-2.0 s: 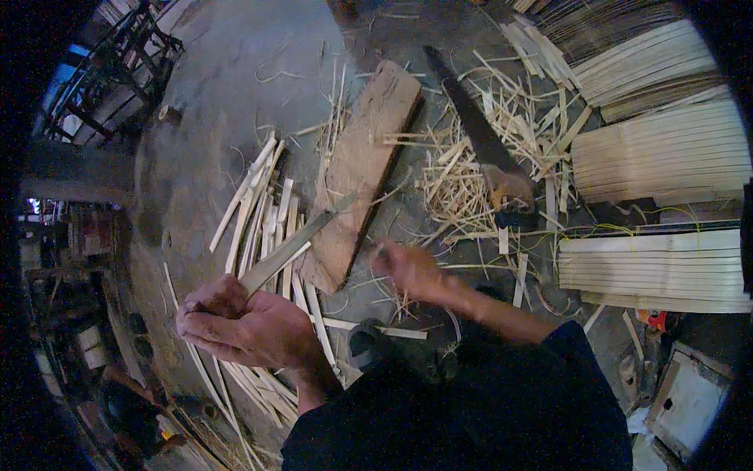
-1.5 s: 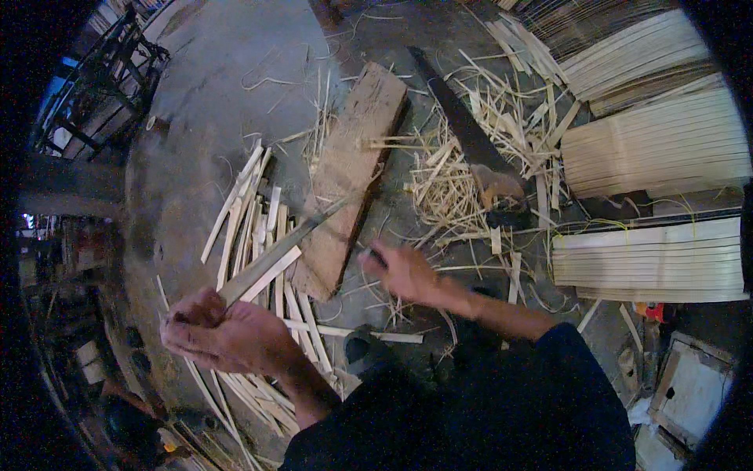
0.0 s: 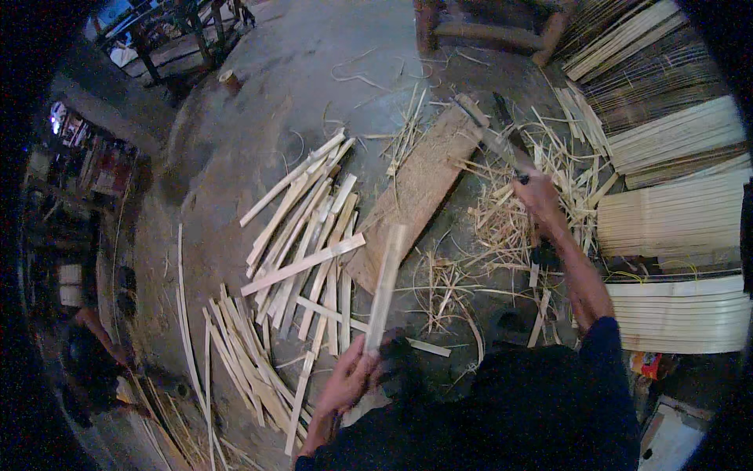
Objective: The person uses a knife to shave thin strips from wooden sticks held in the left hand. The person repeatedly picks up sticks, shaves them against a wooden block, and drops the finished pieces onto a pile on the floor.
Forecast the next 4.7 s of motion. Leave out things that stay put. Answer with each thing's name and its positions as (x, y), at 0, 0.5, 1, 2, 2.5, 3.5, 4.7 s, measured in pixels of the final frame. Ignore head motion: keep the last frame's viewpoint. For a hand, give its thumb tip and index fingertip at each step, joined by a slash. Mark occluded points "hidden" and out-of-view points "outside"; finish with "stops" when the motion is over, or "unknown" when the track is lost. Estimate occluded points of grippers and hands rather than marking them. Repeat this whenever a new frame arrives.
long knife with black handle: (492, 139) (518, 154) (457, 232) (390, 227) (441, 205) (463, 212) (445, 235)
flat bamboo stick: (380, 309) (366, 285) (329, 194) (341, 211) (326, 207) (276, 349) hidden
flat bamboo stick: (304, 265) (304, 265) (304, 265) (304, 265) (304, 265) (304, 265) (322, 202)
left hand: (375, 333)/(382, 327) (369, 307)/(376, 305) (291, 188)/(285, 169) (255, 236)/(284, 219) (346, 191)/(338, 176) (293, 367)/(274, 359) (301, 195)/(251, 191)
right hand: (509, 186)/(516, 173) (511, 189)/(519, 188) (475, 267)/(478, 258) (421, 261)/(426, 258) (462, 240)/(470, 229) (489, 244)/(496, 233) (461, 278)/(465, 271)

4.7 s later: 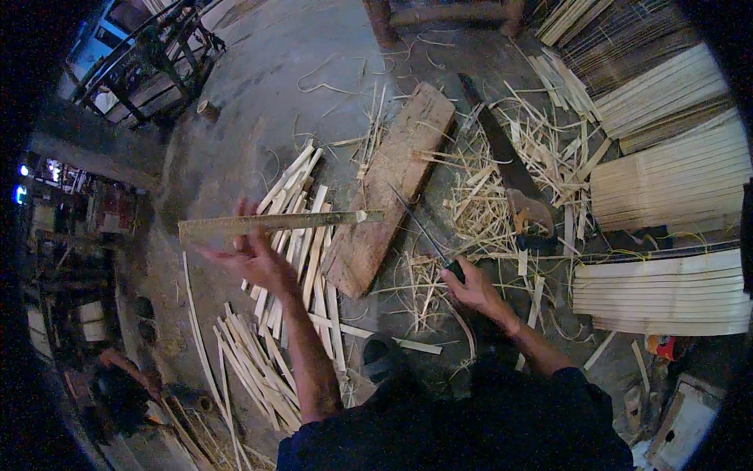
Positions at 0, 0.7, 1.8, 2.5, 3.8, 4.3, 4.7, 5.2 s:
long knife with black handle: (424, 230) (344, 246) (329, 249) (373, 229) (366, 234) (491, 136) (425, 154) (414, 203)
flat bamboo stick: (280, 221) (333, 235) (326, 239) (327, 224) (336, 286) (339, 312) (339, 317) hidden
left hand: (252, 222)/(214, 224) (226, 266)/(243, 266) (227, 283)/(227, 268) (220, 248)/(232, 259) (348, 294)/(357, 299) (345, 321)/(358, 309) (347, 339)/(347, 322) (275, 305)/(263, 295)
right hand: (444, 273)/(451, 264) (387, 286)/(393, 270) (381, 288)/(388, 274) (399, 257)/(410, 253) (431, 246)/(444, 232) (491, 185)/(501, 175) (464, 203)/(474, 195) (452, 239)/(458, 231)

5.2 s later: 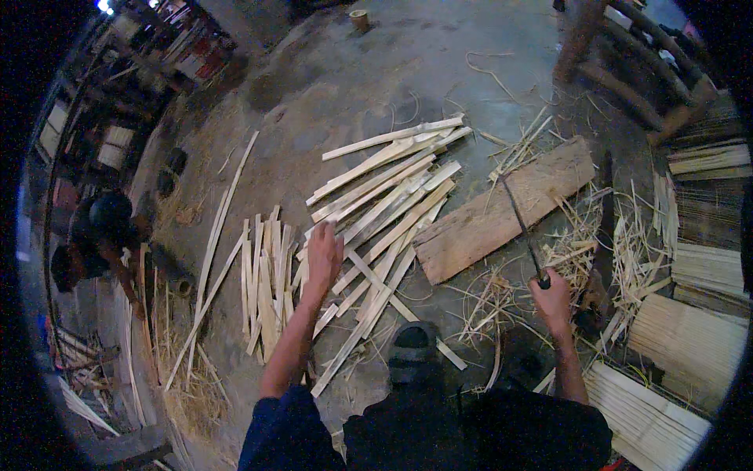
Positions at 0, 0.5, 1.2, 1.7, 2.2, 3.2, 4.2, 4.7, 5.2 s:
long knife with black handle: (524, 230) (535, 261) (524, 255) (500, 264) (506, 246) (489, 244) (455, 269) (457, 272) (494, 234)
flat bamboo stick: hidden (335, 149) (427, 172) (489, 218) (501, 223) (500, 226) (474, 244) (477, 253) (428, 236)
left hand: (336, 238)/(332, 222) (367, 184)/(373, 180) (386, 150)/(376, 129) (440, 186)/(457, 200) (468, 191)/(472, 212) (453, 210)/(470, 220) (458, 270)/(465, 272) (456, 298)/(461, 293) (368, 242)/(416, 219)
right hand: (536, 280)/(542, 275) (531, 305)/(538, 300) (517, 303)/(517, 297) (504, 308)/(512, 289) (506, 292)/(514, 288) (498, 298)/(505, 290) (494, 309)/(509, 294) (511, 295)/(525, 285) (501, 286)/(512, 279)

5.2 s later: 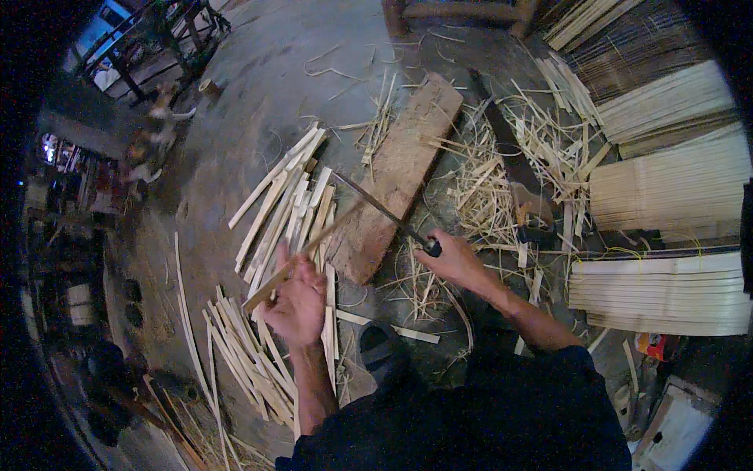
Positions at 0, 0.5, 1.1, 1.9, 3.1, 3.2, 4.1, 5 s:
long knife with black handle: (386, 212) (425, 215) (424, 212) (385, 203) (376, 226) (405, 208) (406, 206) (420, 198)
flat bamboo stick: (304, 253) (265, 212) (230, 175) (334, 212) (324, 208) (329, 208) (333, 216) (281, 369)
left hand: (256, 285)/(287, 245) (264, 236)/(281, 191) (222, 132)/(230, 133) (310, 193)/(325, 186) (299, 178)/(301, 172) (295, 175)/(306, 171) (300, 191)/(313, 199) (332, 341)/(325, 342)
right hand: (418, 254)/(430, 241) (440, 261)/(444, 244) (439, 259)/(437, 249) (411, 258)/(417, 237) (410, 257)/(417, 247) (419, 246)/(426, 240) (422, 248)/(432, 242) (445, 239)/(454, 229)

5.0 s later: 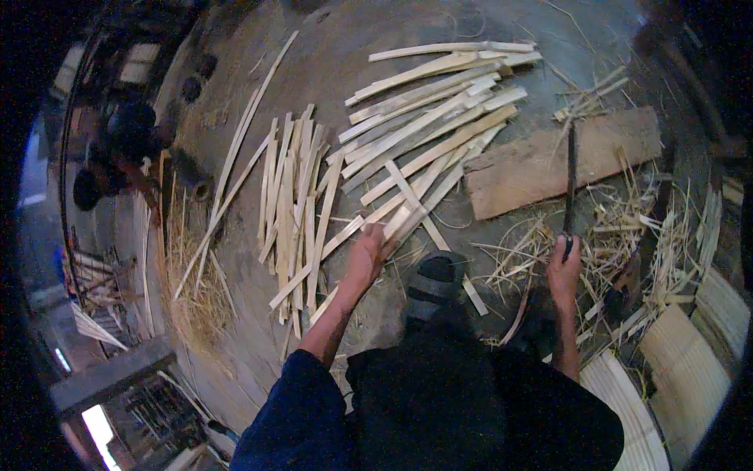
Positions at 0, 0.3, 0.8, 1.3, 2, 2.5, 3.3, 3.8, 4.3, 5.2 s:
long knife with black handle: (571, 188) (577, 191) (577, 190) (571, 189) (565, 188) (561, 193) (565, 169) (545, 176) (530, 148) (560, 172)
flat bamboo stick: (315, 261) (305, 267) (302, 224) hidden hidden hidden hidden hidden hidden hidden
flat bamboo stick: (435, 194) (435, 194) (435, 194) (435, 194) (423, 214) (267, 187) (624, 160) (629, 187) (621, 198) (622, 195)
left hand: (394, 236)/(386, 231) (358, 226)/(357, 216) (329, 217)/(303, 191) (418, 213)/(401, 198) (376, 252)/(378, 240) (232, 175)/(277, 167) (600, 31)/(595, 51) (611, 89)/(587, 108) (578, 112)/(565, 129) (590, 104)/(582, 97)
right hand: (562, 240)/(569, 237) (566, 241)/(574, 236) (566, 242)/(577, 237) (558, 237)/(568, 234) (547, 240)/(551, 238) (543, 245)/(551, 236) (550, 258)/(558, 238) (538, 243)/(544, 235) (534, 247)/(539, 225) (551, 228)/(553, 226)

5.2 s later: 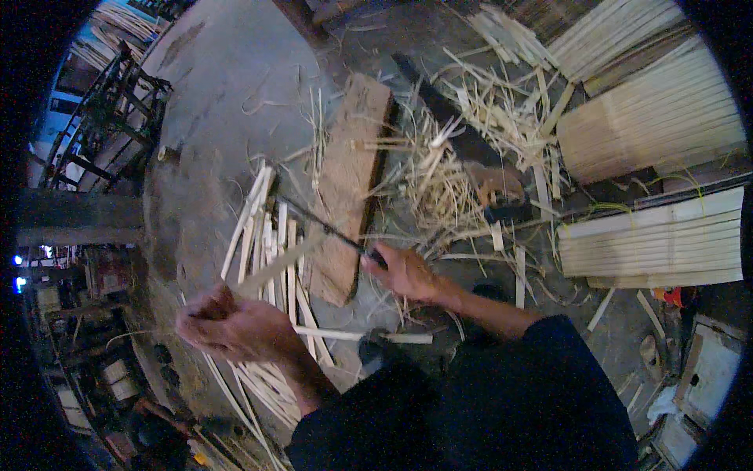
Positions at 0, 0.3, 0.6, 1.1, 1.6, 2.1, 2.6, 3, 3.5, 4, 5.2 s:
long knife with black handle: (329, 230) (331, 255) (305, 253) (356, 215) (310, 262) (363, 180) (333, 208) (341, 216) (377, 202) (417, 207) (346, 242)
flat bamboo stick: (273, 268) (271, 267) (269, 264) (257, 266) (304, 297) (324, 316) (329, 314) (334, 313) (284, 352) hidden hidden
flat bamboo stick: (290, 291) (290, 291) (290, 291) (290, 291) (290, 291) (290, 291) (290, 291) (290, 291) (290, 291) (281, 276) (294, 291)
left hand: (205, 289)/(196, 302) (210, 293)/(203, 305) (214, 298)/(197, 303) (243, 270)/(229, 263) (294, 290)/(301, 282) (325, 333)/(328, 316) (329, 322)/(339, 321) (331, 325)/(335, 328) (308, 356)/(296, 352) (289, 291)/(280, 286) (233, 382)/(239, 343)
right hand: (367, 261)/(376, 252) (362, 275)/(369, 260) (357, 273)/(367, 258) (382, 250)/(388, 240) (368, 261)/(367, 238) (385, 213)/(392, 193) (392, 221)/(401, 202) (391, 214)/(399, 199) (423, 225)/(429, 210) (452, 246)/(460, 232) (385, 264)/(400, 253)

